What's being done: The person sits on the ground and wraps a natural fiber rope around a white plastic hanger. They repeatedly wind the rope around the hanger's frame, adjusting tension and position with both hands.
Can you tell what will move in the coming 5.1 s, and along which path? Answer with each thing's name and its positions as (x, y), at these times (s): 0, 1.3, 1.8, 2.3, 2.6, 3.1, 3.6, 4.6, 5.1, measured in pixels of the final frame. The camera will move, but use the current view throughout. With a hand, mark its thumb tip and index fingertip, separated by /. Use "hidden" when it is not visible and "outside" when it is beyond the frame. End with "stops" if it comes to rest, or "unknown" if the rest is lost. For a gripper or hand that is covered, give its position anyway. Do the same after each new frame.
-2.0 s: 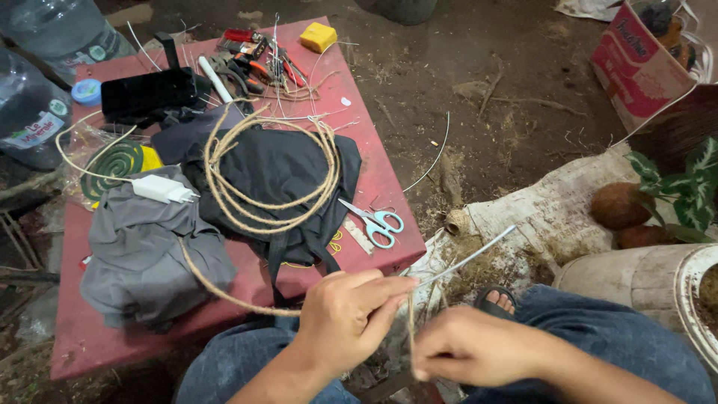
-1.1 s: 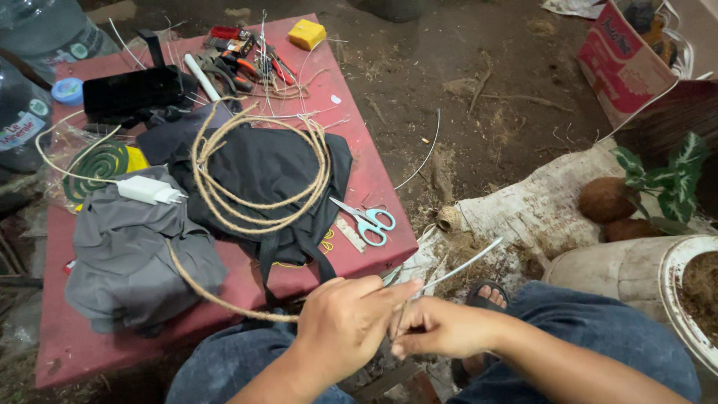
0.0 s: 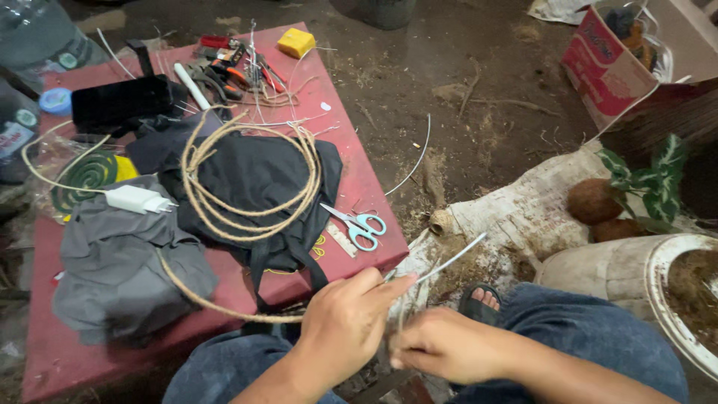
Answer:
rope-wrapped white hanger wire: (289, 320) (286, 322) (286, 333) (296, 325) (298, 320) (305, 309) (291, 299) (312, 303) (295, 316)
left hand: (388, 305)/(409, 280) (389, 310)/(406, 289) (388, 322)/(404, 305) (389, 311)/(411, 290) (390, 298)/(405, 278) (401, 296)/(403, 286) (398, 300)/(391, 296) (414, 354)/(412, 336) (355, 330)/(387, 337)
right hand: (401, 363)/(405, 363) (468, 350)/(480, 360) (429, 288)/(430, 294) (423, 326)/(405, 310) (399, 341)/(406, 333) (413, 291)/(422, 277) (434, 284)/(445, 274) (428, 297)/(430, 289) (421, 342)/(426, 339)

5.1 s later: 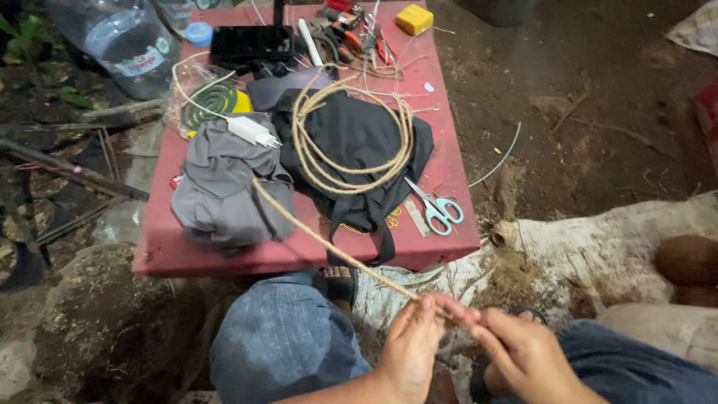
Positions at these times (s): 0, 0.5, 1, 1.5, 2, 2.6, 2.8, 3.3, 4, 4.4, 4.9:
rope-wrapped white hanger wire: (365, 269) (360, 222) (343, 200) (354, 177) (340, 179) (370, 189) (364, 226) (368, 245) (378, 259) (383, 256) (391, 246)
left hand: (423, 298)/(453, 315) (415, 294)/(440, 318) (368, 233)/(389, 260) (393, 228)/(410, 249) (365, 205)/(389, 234) (466, 257)/(465, 252) (473, 270)/(453, 273) (496, 286)/(480, 290) (503, 288)/(492, 305) (511, 291)/(493, 291) (504, 285)/(487, 296)
right hand: (476, 334)/(482, 332) (460, 354)/(446, 354) (432, 336)/(425, 334) (436, 304)/(433, 300) (434, 283)/(432, 291) (471, 276)/(476, 290) (469, 276)/(484, 282) (508, 296)/(504, 283) (516, 298)/(523, 294) (510, 295)/(532, 299) (527, 291)/(521, 289)

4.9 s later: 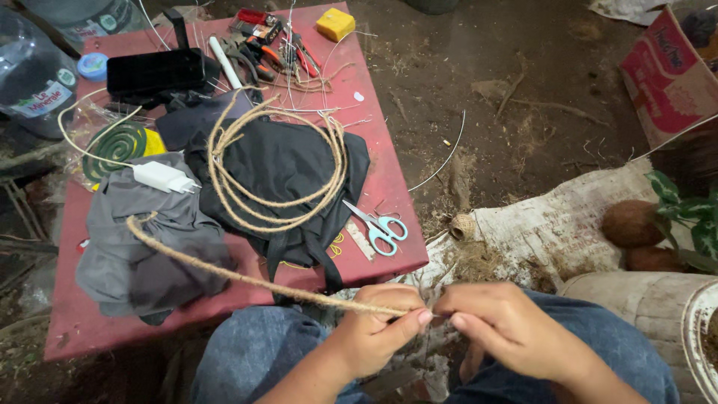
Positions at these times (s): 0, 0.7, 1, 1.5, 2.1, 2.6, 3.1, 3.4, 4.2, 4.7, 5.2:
rope-wrapped white hanger wire: (309, 296) (326, 284) (325, 278) (323, 285) (324, 286) (320, 271) (307, 289) (322, 275) (321, 258) (305, 260) (295, 258)
left hand: (426, 317)/(415, 329) (426, 328)/(420, 351) (425, 326)/(420, 352) (430, 324)/(423, 340) (430, 328)/(421, 324) (445, 314)/(442, 318) (436, 329)/(439, 319) (437, 328)/(439, 315) (403, 284)/(415, 314) (380, 296)/(390, 320) (378, 294)/(383, 318)
right hand: (448, 320)/(445, 317) (432, 313)/(440, 322) (428, 314)/(434, 326) (426, 300)/(427, 306) (449, 319)/(448, 312) (460, 309)/(464, 302) (461, 307)/(463, 296) (446, 311)/(441, 309) (432, 303)/(416, 285) (427, 316)/(431, 337) (435, 322)/(435, 314)

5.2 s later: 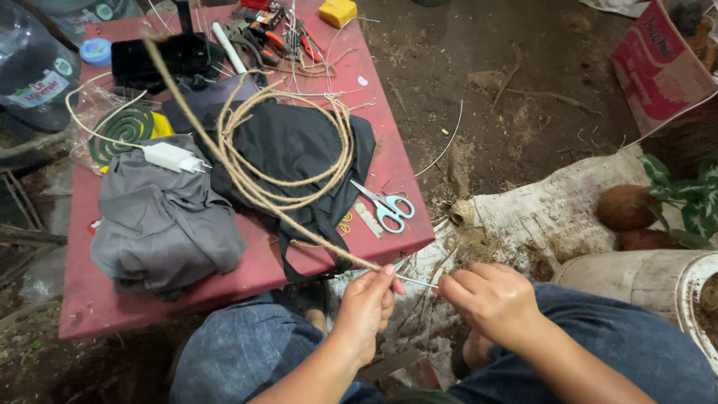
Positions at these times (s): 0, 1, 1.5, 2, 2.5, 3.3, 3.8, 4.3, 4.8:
rope-wrapped white hanger wire: (309, 233) (293, 241) (321, 255) (319, 263) (325, 238) (308, 264) (325, 309) (316, 369) (297, 397)
left hand: (388, 270)/(393, 292) (410, 288)/(423, 289) (414, 287)/(421, 304) (423, 288)/(429, 307) (430, 289)/(442, 299) (426, 292)/(431, 281) (458, 347)/(453, 314) (459, 382)/(451, 366) (439, 396)/(430, 396)
right hand: (445, 292)/(445, 284) (455, 294)/(462, 322) (450, 294)/(450, 296) (448, 287)/(448, 282) (437, 291)/(434, 289) (479, 306)/(485, 303) (481, 325)/(500, 320) (476, 373)/(494, 364) (482, 388)/(497, 378)

